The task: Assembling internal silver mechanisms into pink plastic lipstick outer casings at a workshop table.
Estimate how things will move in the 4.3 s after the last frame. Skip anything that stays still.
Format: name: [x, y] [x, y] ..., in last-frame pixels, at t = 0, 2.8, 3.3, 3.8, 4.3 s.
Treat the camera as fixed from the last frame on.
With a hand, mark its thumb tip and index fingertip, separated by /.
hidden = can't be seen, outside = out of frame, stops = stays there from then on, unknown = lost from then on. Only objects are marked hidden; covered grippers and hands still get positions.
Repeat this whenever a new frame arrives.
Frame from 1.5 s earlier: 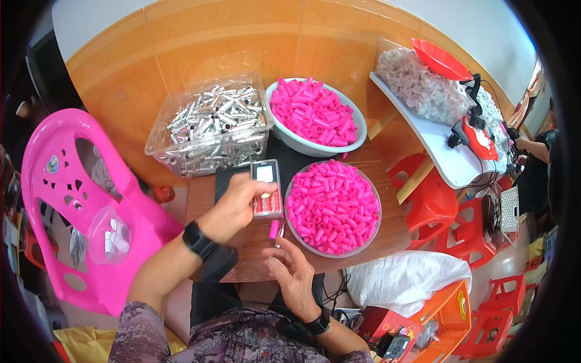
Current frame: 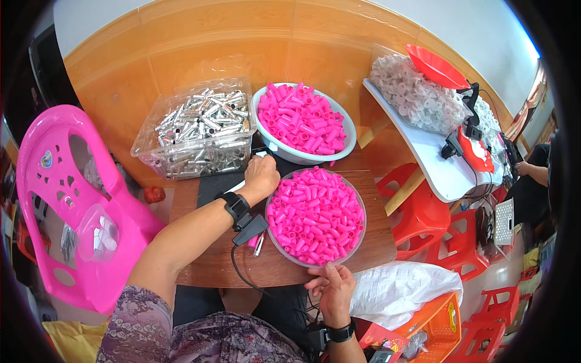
red keypad mobile phone: [261, 158] [259, 173] [262, 162] [262, 153] [262, 166]
right hand: [331, 263]/[325, 268] [280, 257]/[275, 250] [267, 178]/[269, 179] [257, 168]/[260, 171] [308, 220]/[313, 191]

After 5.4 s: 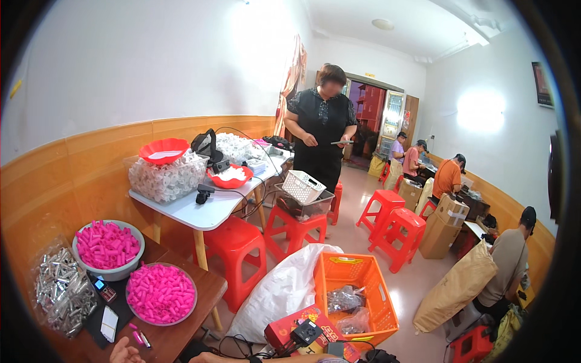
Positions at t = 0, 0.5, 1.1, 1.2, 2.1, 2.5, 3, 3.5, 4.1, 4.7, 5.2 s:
small pink plastic cap: hidden hidden hidden hidden hidden hidden [122, 287] hidden hidden hidden [141, 302]
left hand: [126, 348]/[127, 337] [121, 349]/[121, 339] [127, 346]/[134, 331] [128, 347]/[137, 329] unknown
right hand: outside outside [185, 361]/outside [185, 361]/outside [204, 353]/[200, 352] [209, 301]/[212, 310] [209, 299]/[209, 302] [209, 299]/[215, 307] [162, 260]/[157, 258] [158, 265]/[158, 265] [180, 270]/[177, 265]

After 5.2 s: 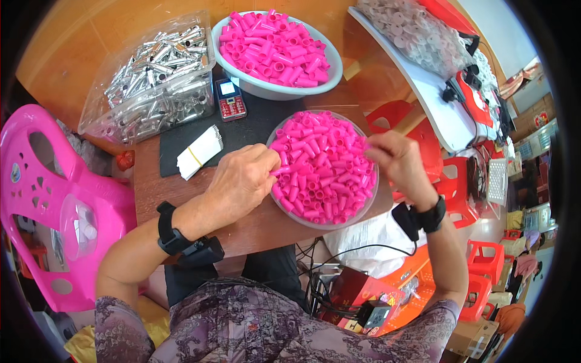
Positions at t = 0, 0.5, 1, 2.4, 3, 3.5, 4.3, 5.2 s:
left hand: [275, 177]/[271, 169] [292, 169]/[297, 158] [204, 209]/[205, 196] [149, 215]/[146, 206] [123, 235]/[121, 225] [149, 215]/[160, 219] [188, 218]/[188, 212] [213, 196]/[215, 190]
right hand: [368, 153]/[370, 143] [358, 181]/[362, 167] [282, 251]/[283, 241] [249, 226]/[246, 217] [239, 227]/[237, 219] [243, 224]/[244, 218] [245, 218]/[247, 214] [250, 242]/[252, 238]

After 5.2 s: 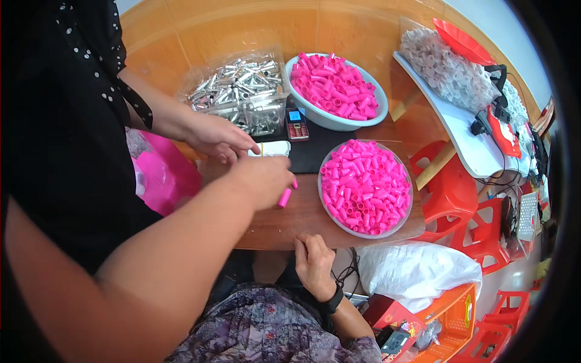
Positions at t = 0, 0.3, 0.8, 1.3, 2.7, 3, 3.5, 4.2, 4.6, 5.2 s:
banded bundle of white refills: [270, 150] [270, 150] [270, 150] [270, 150] [281, 153] [273, 156] [283, 170] [268, 152] [275, 157] [279, 166]
left hand: [276, 198]/[278, 194] [245, 208]/[246, 204] [241, 211]/[244, 208] [245, 211]/[248, 208] [270, 162]/[268, 142] [280, 170]/[280, 149] [284, 179]/[287, 159] [227, 134]/[236, 116] [229, 163]/[238, 151] [276, 170]/[278, 151]
right hand: [298, 242]/[302, 238] [297, 243]/[299, 239] [292, 244]/[294, 235] [294, 243]/[293, 234] [284, 220]/[285, 215] [293, 190]/[295, 184] [296, 174]/[299, 176] [291, 163]/[292, 165] [287, 164]/[291, 168] [283, 163]/[289, 167]

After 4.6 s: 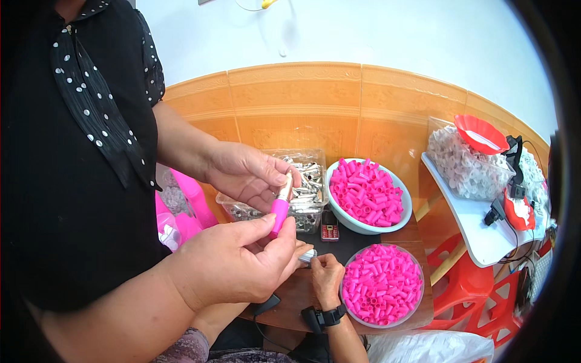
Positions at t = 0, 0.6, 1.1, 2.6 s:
left hand: [268, 253]/[277, 245] [305, 261]/[308, 246] [309, 264]/[312, 248] [309, 252]/[312, 231]
right hand: [314, 258]/[317, 261] [311, 257]/[316, 260] [315, 257]/[314, 262] [345, 258]/[345, 263]

